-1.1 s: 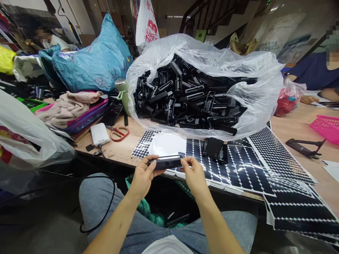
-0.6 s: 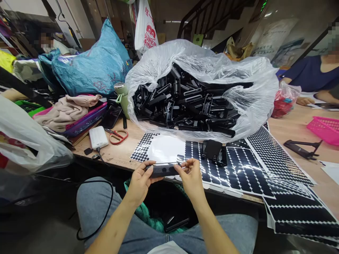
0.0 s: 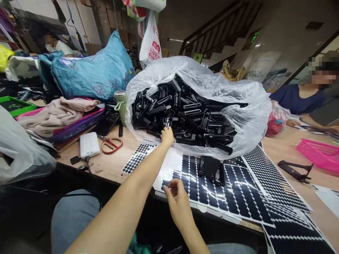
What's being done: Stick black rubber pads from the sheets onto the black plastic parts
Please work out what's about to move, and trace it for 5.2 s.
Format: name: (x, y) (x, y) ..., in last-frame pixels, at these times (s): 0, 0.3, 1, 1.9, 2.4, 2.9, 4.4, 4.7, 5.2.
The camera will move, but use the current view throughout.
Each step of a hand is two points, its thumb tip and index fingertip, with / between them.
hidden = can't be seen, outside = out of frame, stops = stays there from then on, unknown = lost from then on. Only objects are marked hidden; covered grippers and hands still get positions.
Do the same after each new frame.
black plastic part: (168, 124) (162, 128) (150, 170) (155, 169) (156, 181) (158, 185) (166, 188) (166, 186) (167, 189)
left hand: (175, 133)/(172, 127) (157, 128)/(158, 130) (147, 163)/(151, 165) (150, 164)/(151, 165) (156, 171)/(160, 174) (159, 175)/(163, 178) (159, 180)/(160, 185) (157, 178)/(162, 183) (160, 181)/(163, 188)
right hand: (167, 185)/(169, 183) (144, 182)/(142, 180) (159, 165)/(158, 169) (180, 171)/(181, 173) (165, 176)/(165, 183) (165, 180)/(164, 188) (188, 183)/(187, 188) (187, 181)/(184, 184) (188, 184)/(184, 185)

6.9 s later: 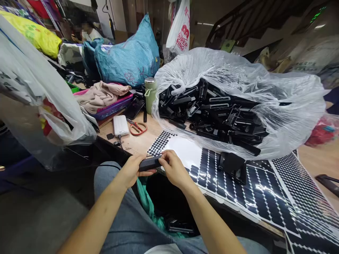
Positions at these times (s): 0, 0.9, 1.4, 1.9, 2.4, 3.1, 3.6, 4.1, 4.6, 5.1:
black plastic part: (150, 163) (166, 176) hidden hidden hidden hidden hidden hidden hidden hidden
black plastic part: hidden hidden hidden (174, 111) (175, 144) (185, 153) (186, 154) (184, 150) (177, 154) (182, 161)
black plastic part: hidden hidden hidden (181, 115) (174, 141) stops
left hand: (148, 156)/(153, 157) (164, 167)/(166, 171) (195, 114)/(186, 101) (175, 119)/(175, 115) (170, 138)/(172, 141) (182, 146)/(186, 154) (182, 147)/(186, 154) (185, 153)/(182, 142) (177, 159)/(176, 151) (185, 166)/(184, 155)
right hand: (162, 159)/(162, 162) (175, 164)/(181, 161) (195, 162)/(197, 161) (181, 159)/(180, 158) (180, 155)/(179, 157) (195, 150)/(194, 153) (194, 150)/(197, 149) (196, 149)/(196, 149) (190, 169)/(192, 168) (193, 163)/(192, 167)

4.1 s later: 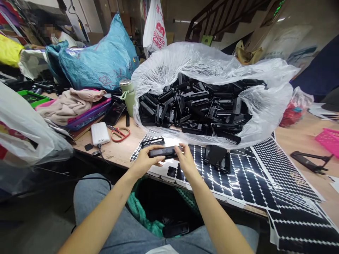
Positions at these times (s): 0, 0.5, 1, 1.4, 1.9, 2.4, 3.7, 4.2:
black plastic part: (164, 152) (160, 157) (162, 163) (164, 168) (165, 171) (154, 163) (175, 170) (165, 172)
left hand: (163, 156)/(162, 144) (160, 162)/(159, 153) (166, 169)/(165, 157) (170, 174)/(171, 161) (172, 176)/(172, 163) (153, 168)/(151, 157) (171, 164)/(174, 161) (168, 163)/(172, 165)
right hand: (176, 149)/(178, 148) (175, 169)/(177, 168) (171, 165)/(171, 169) (172, 167)/(172, 172) (173, 168)/(172, 172) (167, 159)/(169, 157) (195, 150)/(193, 151) (175, 167)/(175, 172)

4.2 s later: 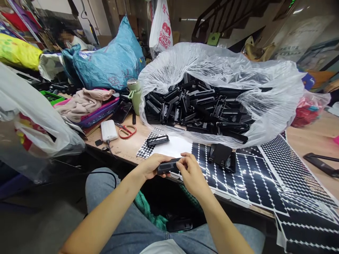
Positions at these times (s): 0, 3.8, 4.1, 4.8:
black plastic part: (169, 167) hidden (128, 170) (168, 169)

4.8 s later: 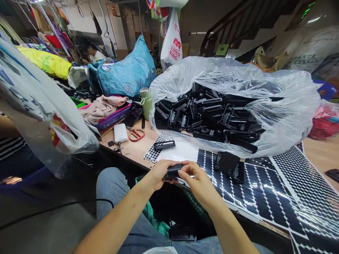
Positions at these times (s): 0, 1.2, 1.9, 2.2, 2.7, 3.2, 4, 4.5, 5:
black plastic part: (174, 171) (180, 177) hidden hidden hidden hidden hidden hidden hidden
black plastic part: (165, 145) (165, 145) (165, 145) (156, 140) (141, 148) (142, 150) (143, 159) (149, 159) (164, 162)
left hand: (177, 164)/(183, 167) (175, 169)/(182, 169) (167, 168)/(170, 158) (155, 144)/(156, 144) (136, 148)/(137, 146) (136, 149)/(138, 147) (142, 155)/(146, 152) (147, 155)/(151, 152) (160, 159)/(161, 158)
right hand: (181, 171)/(181, 176) (186, 173)/(195, 171) (195, 163)/(195, 165) (163, 154)/(162, 155) (160, 154)/(159, 154) (160, 153)/(159, 153) (153, 152)/(153, 155) (159, 154)/(158, 157) (187, 162)/(189, 162)

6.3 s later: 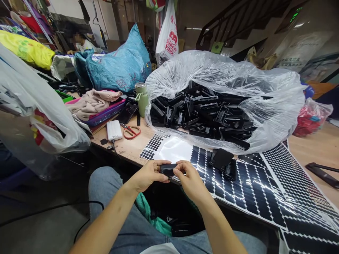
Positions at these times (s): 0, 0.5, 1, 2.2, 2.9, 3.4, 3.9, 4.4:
pair of black plastic parts: hidden hidden hidden (152, 133) (166, 152) (169, 154) (170, 157) (172, 149)
left hand: (169, 180)/(172, 163) (169, 183)/(172, 165) (168, 185)/(171, 169) (151, 132)/(152, 128) (163, 150)/(170, 152) (167, 153)/(173, 154) (168, 154)/(175, 158) (167, 150)/(167, 145)
right hand: (176, 169)/(175, 173) (176, 170)/(175, 174) (175, 171)/(182, 170) (157, 148)/(155, 148) (171, 149)/(170, 152) (175, 152)/(173, 156) (174, 155)/(179, 142) (179, 151)/(184, 146)

